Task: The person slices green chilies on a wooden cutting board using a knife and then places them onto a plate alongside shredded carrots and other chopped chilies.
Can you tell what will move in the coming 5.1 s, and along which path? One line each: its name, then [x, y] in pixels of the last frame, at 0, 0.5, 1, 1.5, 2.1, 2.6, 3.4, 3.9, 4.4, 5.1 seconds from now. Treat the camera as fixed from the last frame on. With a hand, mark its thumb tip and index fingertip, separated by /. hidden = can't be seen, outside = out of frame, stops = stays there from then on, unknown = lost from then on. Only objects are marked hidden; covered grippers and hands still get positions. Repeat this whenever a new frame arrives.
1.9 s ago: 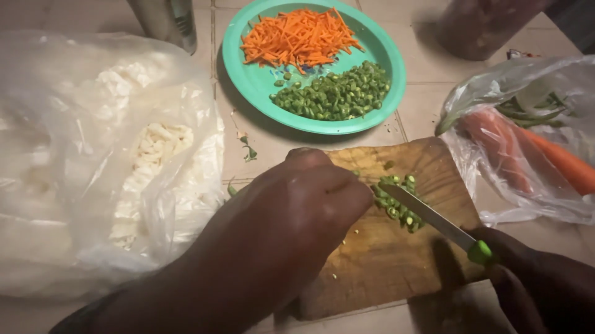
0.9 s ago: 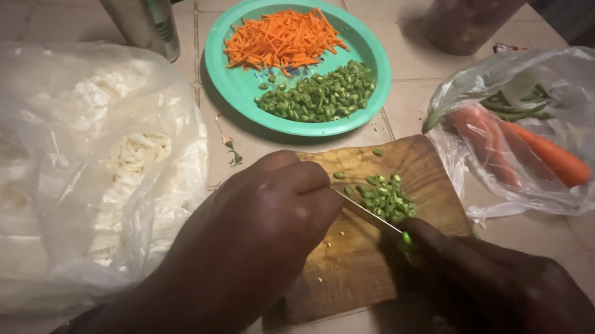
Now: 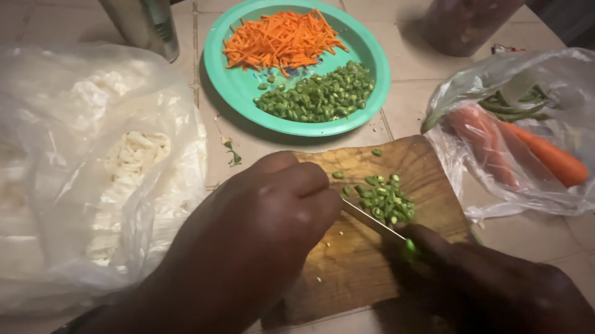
green-handled knife: [385, 230] [416, 246] [390, 234] [399, 246] [416, 221] [400, 227] [382, 221] [398, 223] [388, 224] [397, 224]
bunch of green chilies: [343, 196] [338, 198] [333, 197] [329, 194] [344, 185] [340, 184] [338, 185] [334, 186] [337, 185] [337, 183]
left hand: [309, 226]/[313, 220] [303, 236]/[307, 228] [306, 239]/[309, 231] [294, 239]/[303, 230] [307, 221]/[311, 215] [302, 220]/[303, 217] [304, 217]/[300, 215] [315, 217]/[301, 217] [316, 218]/[302, 217] [320, 223]/[311, 219]
right hand: [433, 294]/[416, 229] [456, 286]/[445, 229] [437, 286]/[421, 228] [451, 289]/[436, 234] [453, 277]/[442, 222] [445, 277]/[435, 218] [439, 300]/[422, 221] [442, 278]/[432, 221] [452, 281]/[433, 228] [440, 264]/[429, 226]

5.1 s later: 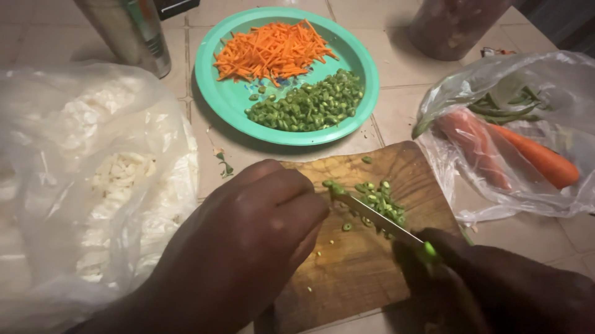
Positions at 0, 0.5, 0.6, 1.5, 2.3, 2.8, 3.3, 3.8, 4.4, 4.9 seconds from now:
green-handled knife: [394, 230] [385, 234] [386, 234] [428, 234] [378, 233] [408, 236] [384, 235] [408, 235] [390, 235] [382, 234]
left hand: [315, 233]/[306, 229] [320, 231]/[315, 218] [322, 230]/[314, 220] [319, 230]/[314, 223] [323, 226]/[308, 224] [322, 229]/[312, 221] stops
right hand: [437, 271]/[426, 232] [434, 268]/[424, 230] [434, 273]/[422, 232] [452, 292]/[444, 226] [433, 299]/[410, 236] [444, 288]/[438, 223] [430, 290]/[421, 222] [442, 288]/[436, 220] [432, 285]/[426, 216] [422, 289]/[414, 216]

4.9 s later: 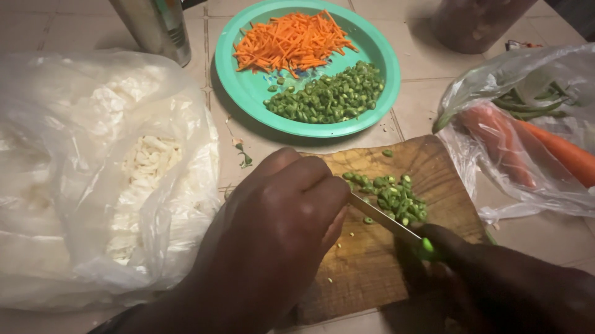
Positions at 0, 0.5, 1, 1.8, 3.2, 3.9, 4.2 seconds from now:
green-handled knife: [398, 228] [416, 235] [408, 231] [392, 233] [405, 236] [387, 225] [396, 235]
right hand: [439, 284]/[431, 211] [452, 290]/[443, 224] [443, 276]/[443, 219] [451, 294]/[438, 237] [449, 275]/[453, 225] [422, 288]/[421, 231] [455, 296]/[443, 239]

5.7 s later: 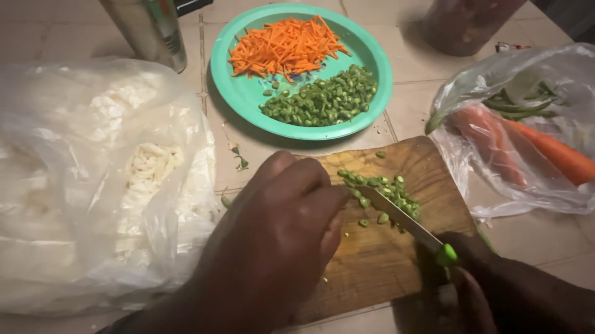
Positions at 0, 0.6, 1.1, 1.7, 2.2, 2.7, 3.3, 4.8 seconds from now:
green-handled knife: [415, 228] [390, 233] [420, 240] [396, 239] [388, 230] [409, 236] [379, 231] hidden
bunch of green chilies: [353, 193] [346, 193] [340, 194] hidden hidden [343, 194] hidden [342, 191]
left hand: [340, 233]/[347, 201] [340, 225]/[334, 212] [337, 219]/[322, 213] [335, 226]/[330, 211] [334, 222]/[322, 216] [327, 221]/[321, 212] [331, 220]/[319, 211] [312, 220]/[314, 220]
right hand: [442, 275]/[448, 221] [427, 292]/[430, 233] [455, 287]/[458, 231] [428, 280]/[439, 224] [422, 285]/[422, 230] [438, 276]/[446, 219] [424, 289]/[415, 234] unknown

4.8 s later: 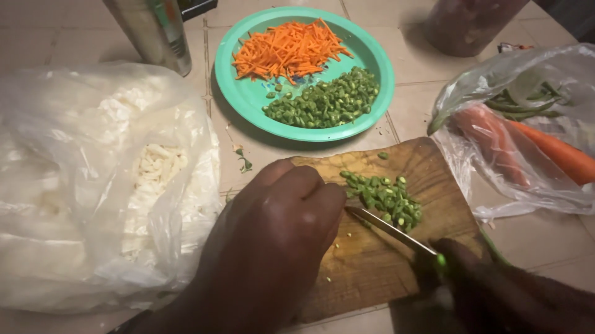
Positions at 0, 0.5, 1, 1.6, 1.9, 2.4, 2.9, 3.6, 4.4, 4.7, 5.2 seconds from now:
green-handled knife: hidden hidden hidden hidden hidden [428, 244] [394, 233] [415, 236] [421, 246] [408, 236] [379, 228]
left hand: [319, 222]/[321, 223] [344, 225]/[335, 213] [346, 222]/[330, 215] [343, 227]/[333, 217] [330, 224]/[329, 223] [332, 227]/[317, 224] [326, 227]/[323, 225] [329, 218]/[316, 225] [326, 223]/[314, 224] [327, 226]/[319, 221] [330, 226]/[319, 221]

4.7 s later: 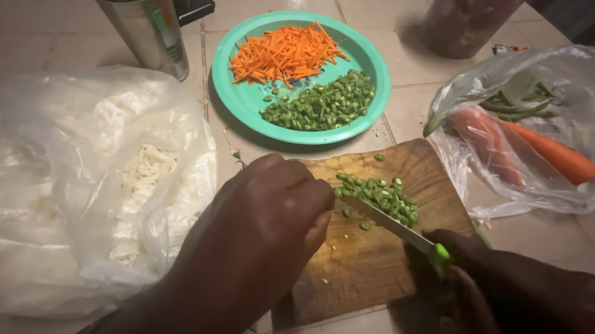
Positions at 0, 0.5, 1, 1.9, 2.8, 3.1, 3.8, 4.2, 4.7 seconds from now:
green-handled knife: [405, 233] [377, 226] [423, 234] [434, 231] [387, 226] [370, 216] [389, 230] [369, 226] [389, 233]
bunch of green chilies: [337, 193] [334, 192] [330, 193] [340, 192] hidden hidden hidden hidden [324, 197]
left hand: [323, 222]/[315, 217] [326, 222]/[315, 217] [316, 219]/[311, 199] [335, 215]/[336, 179] [325, 215]/[318, 208] [324, 210]/[315, 206] [318, 209]/[310, 206] [319, 207]/[309, 206] [309, 206]/[303, 202]
right hand: [441, 280]/[446, 223] [422, 283]/[416, 227] [442, 280]/[448, 222] [449, 279]/[462, 223] [418, 275]/[426, 218] [413, 272]/[418, 219] [431, 273]/[438, 222] [410, 276]/[416, 224] [434, 276]/[444, 227]

